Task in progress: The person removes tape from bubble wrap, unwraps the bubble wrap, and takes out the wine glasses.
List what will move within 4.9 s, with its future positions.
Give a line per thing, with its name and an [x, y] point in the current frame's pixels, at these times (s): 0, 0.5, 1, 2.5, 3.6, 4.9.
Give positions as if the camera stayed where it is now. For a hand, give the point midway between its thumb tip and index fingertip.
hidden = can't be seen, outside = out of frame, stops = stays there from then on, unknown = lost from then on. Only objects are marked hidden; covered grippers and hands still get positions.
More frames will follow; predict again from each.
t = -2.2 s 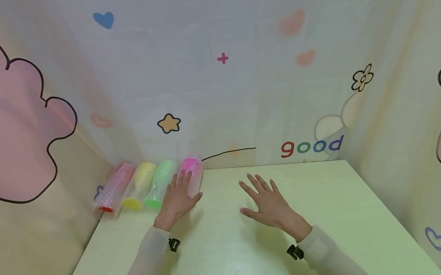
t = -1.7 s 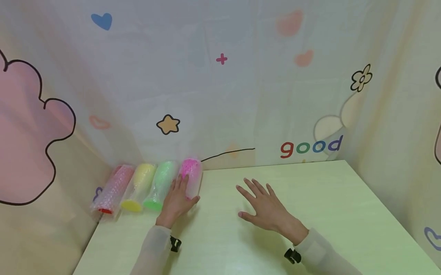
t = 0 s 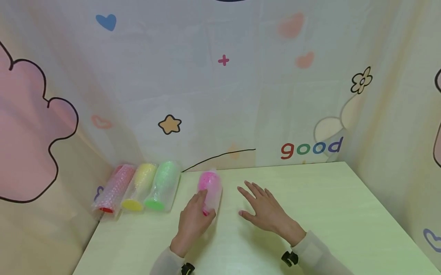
pink plastic wine glass: [208, 192] [223, 200] [228, 203] [235, 213] stops
clear bubble wrap sheet: [211, 196] [225, 202] [230, 206] [237, 215] [241, 217] [241, 217]
left hand: [213, 195] [226, 202] [231, 206] [238, 207] [242, 208] [237, 206]

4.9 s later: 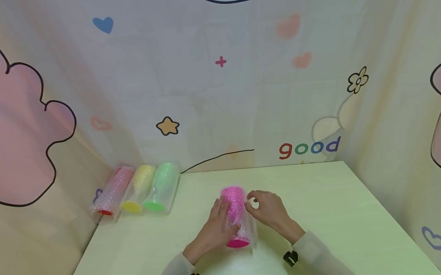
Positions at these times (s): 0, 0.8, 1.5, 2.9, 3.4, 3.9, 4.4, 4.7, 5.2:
pink plastic wine glass: [236, 215] [237, 215] hidden [236, 221] [235, 222] [236, 222] [234, 223] stops
right hand: [247, 197] [245, 185] [248, 188] [248, 188] [246, 187] [244, 187] [247, 187] [250, 188] [254, 189]

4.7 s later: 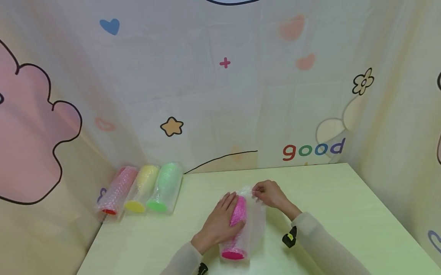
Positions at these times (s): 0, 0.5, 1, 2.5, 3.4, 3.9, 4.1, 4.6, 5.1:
clear bubble wrap sheet: [245, 225] [247, 226] [246, 228] [247, 228] [252, 230] [253, 230] [253, 230] [254, 228] [258, 228]
left hand: [242, 202] [241, 204] [247, 203] [240, 208] [238, 208] [248, 212] [246, 213] [239, 210] [238, 211]
right hand: [253, 189] [257, 190] [247, 187] [257, 189] [260, 186] [248, 191] [251, 188] [262, 183] [267, 181]

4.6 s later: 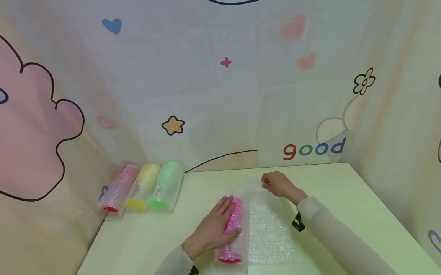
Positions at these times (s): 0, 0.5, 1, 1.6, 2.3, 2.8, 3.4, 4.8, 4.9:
pink plastic wine glass: [232, 227] [235, 227] [236, 226] [236, 226] [239, 225] [238, 225] [232, 226] [223, 226] [223, 226]
clear bubble wrap sheet: [254, 227] [258, 227] [259, 227] [261, 226] [265, 224] [264, 226] [261, 228] [257, 228] [256, 228]
left hand: [239, 209] [238, 209] [240, 208] [240, 208] [264, 209] [251, 209] [236, 209] unknown
right hand: [262, 182] [268, 180] [257, 205] [265, 218] [270, 217] [274, 217] unknown

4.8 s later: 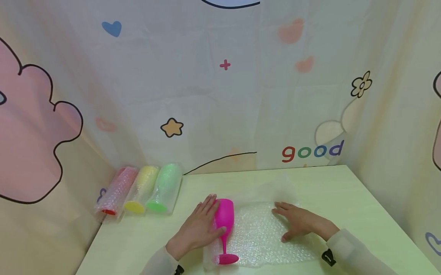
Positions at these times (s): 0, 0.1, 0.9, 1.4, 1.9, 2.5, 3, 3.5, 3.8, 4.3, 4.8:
pink plastic wine glass: [224, 228] [223, 228] [219, 227] [215, 227] [215, 227] [215, 227] [215, 227] [215, 227] [211, 228] [210, 224] [207, 215]

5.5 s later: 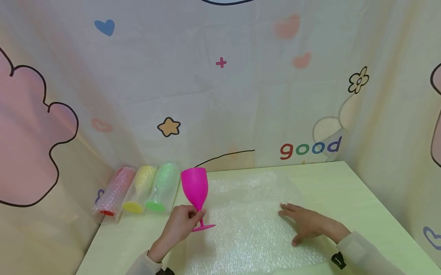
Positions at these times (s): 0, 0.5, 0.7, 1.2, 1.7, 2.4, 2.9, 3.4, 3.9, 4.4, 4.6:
pink plastic wine glass: [197, 197] [204, 183] [206, 179] [217, 165] [219, 159] [223, 163] [225, 165] [228, 164] stops
left hand: [206, 212] [212, 199] [215, 193] [226, 177] [227, 170] [229, 172] [230, 174] [232, 174] [227, 176] [218, 181] [213, 180]

